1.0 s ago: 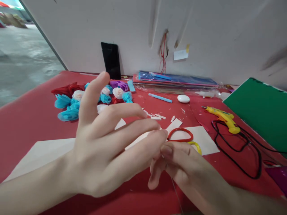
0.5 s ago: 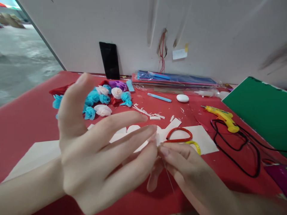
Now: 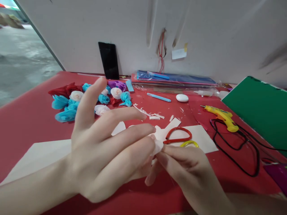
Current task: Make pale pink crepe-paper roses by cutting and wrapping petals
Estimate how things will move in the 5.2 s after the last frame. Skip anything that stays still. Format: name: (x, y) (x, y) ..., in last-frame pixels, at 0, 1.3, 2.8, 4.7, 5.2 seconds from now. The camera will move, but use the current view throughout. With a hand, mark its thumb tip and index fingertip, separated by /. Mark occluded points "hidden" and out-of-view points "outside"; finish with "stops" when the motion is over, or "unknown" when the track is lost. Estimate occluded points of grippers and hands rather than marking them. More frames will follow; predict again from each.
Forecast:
left hand: (147, 146)/(139, 147) (146, 140)/(155, 144) (126, 181)/(150, 161) unknown
right hand: (152, 153)/(148, 198) (160, 150)/(163, 177) (163, 151)/(165, 178) (168, 151)/(180, 181) (165, 155)/(177, 181)

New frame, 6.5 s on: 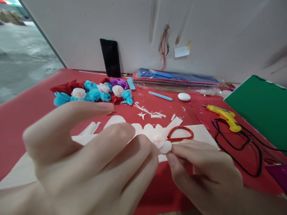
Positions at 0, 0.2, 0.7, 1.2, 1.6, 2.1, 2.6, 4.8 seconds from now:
pale pink crepe-paper rose: (161, 142) (163, 142) (162, 156) (160, 158) (160, 161) (159, 163) (158, 169) (175, 144)
left hand: (126, 176)/(136, 177) (129, 184)/(141, 167) (148, 151)/(142, 153) (143, 157)/(150, 147) (144, 157)/(153, 142) (142, 159)/(155, 148) (145, 160)/(151, 159) (150, 128)/(162, 159)
right hand: (171, 150)/(185, 180) (173, 149)/(183, 179) (171, 164)/(172, 188) (166, 166)/(166, 184) (170, 167)/(170, 181) (167, 162)/(163, 172) (149, 191)/(149, 170) (178, 138)/(167, 152)

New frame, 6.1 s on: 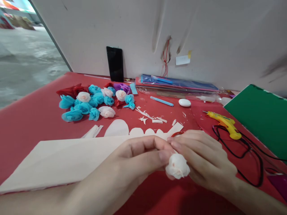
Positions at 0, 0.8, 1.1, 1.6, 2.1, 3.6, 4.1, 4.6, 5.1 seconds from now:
pale pink crepe-paper rose: (178, 167) (171, 164) (161, 156) (158, 159) (153, 152) (162, 148) (165, 159) (162, 162) (161, 162)
left hand: (176, 150)/(181, 158) (163, 137)/(170, 158) (162, 134)/(165, 153) (166, 142)/(158, 157) (154, 151)/(158, 156) (150, 132)/(157, 143) (161, 141)/(161, 154) (163, 145)/(159, 160) (166, 147)/(160, 160)
right hand: (175, 153)/(167, 149) (185, 159)/(173, 157) (174, 152)/(166, 153) (171, 152)/(167, 163) (166, 155)/(163, 167) (167, 142)/(162, 156) (165, 149)/(163, 164) (164, 152)/(164, 168) (164, 152)/(167, 169)

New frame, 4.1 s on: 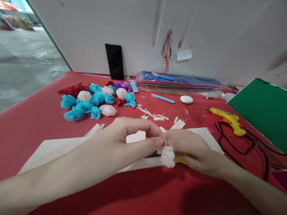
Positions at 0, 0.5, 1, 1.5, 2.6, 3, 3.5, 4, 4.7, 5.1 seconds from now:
pale pink crepe-paper rose: (168, 156) (164, 159) (163, 159) (160, 162) (175, 140) (173, 149) (165, 167) (166, 162) (169, 142) (171, 139)
left hand: (163, 139)/(163, 151) (165, 143)/(161, 158) (168, 144)/(162, 158) (160, 144)/(161, 160) (162, 130)/(173, 138) (163, 138)/(175, 148) (171, 156)/(161, 164) (168, 141)/(168, 166) (161, 134)/(167, 139) (162, 136)/(169, 138)
right hand: (167, 146)/(165, 162) (166, 149)/(166, 166) (167, 149)/(169, 167) (162, 152)/(163, 169) (165, 140)/(165, 160) (164, 146)/(166, 164) (164, 161)/(166, 175) (164, 159)/(166, 174) (168, 140)/(166, 157) (171, 141)/(165, 159)

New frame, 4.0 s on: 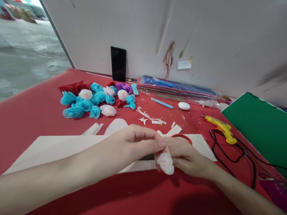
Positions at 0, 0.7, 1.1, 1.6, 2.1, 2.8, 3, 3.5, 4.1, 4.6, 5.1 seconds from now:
pale pink crepe-paper rose: (165, 163) (169, 144) (170, 142) (169, 135) (167, 134) (166, 140) (166, 139) (168, 140) (170, 154) (168, 153) (161, 143)
left hand: (168, 143)/(168, 166) (162, 136)/(168, 141) (164, 138)/(170, 141) (169, 139)/(163, 143) (170, 138)/(169, 154) (167, 142)/(166, 166) (169, 141)/(168, 156) (170, 144)/(173, 157) (179, 161)/(170, 160) (173, 163)/(157, 165) (169, 147)/(152, 153)
right hand: (164, 160)/(163, 175) (168, 143)/(164, 159) (171, 143)/(163, 160) (165, 138)/(163, 160) (164, 138)/(162, 160) (165, 143)/(160, 166) (161, 145)/(155, 168) (167, 147)/(159, 167) (173, 155)/(170, 180) (157, 157)/(148, 180) (161, 148)/(154, 155)

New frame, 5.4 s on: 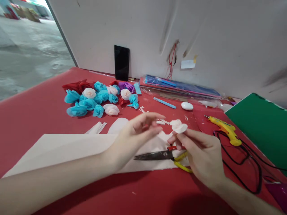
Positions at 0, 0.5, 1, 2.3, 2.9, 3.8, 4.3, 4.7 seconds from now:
pale pink crepe-paper rose: (178, 127) (165, 125) (166, 128) (178, 162) (172, 169) (165, 168) (158, 161) (154, 159)
large pale pink paper petal: (118, 126) hidden hidden hidden (148, 123) (171, 157) (162, 150) (160, 150)
left hand: (162, 127)/(161, 122) (143, 131)/(140, 132) (140, 130)/(140, 124) (142, 132)/(142, 126) (143, 120)/(141, 125) (156, 150)/(166, 162) (158, 165)/(166, 162) (151, 160)/(165, 159)
right hand: (172, 135)/(170, 141) (166, 133)/(164, 138) (167, 135)/(166, 140) (177, 154)/(172, 157) (177, 159)/(167, 165) (172, 162)/(169, 180) (159, 168)/(164, 181) (158, 165)/(154, 154)

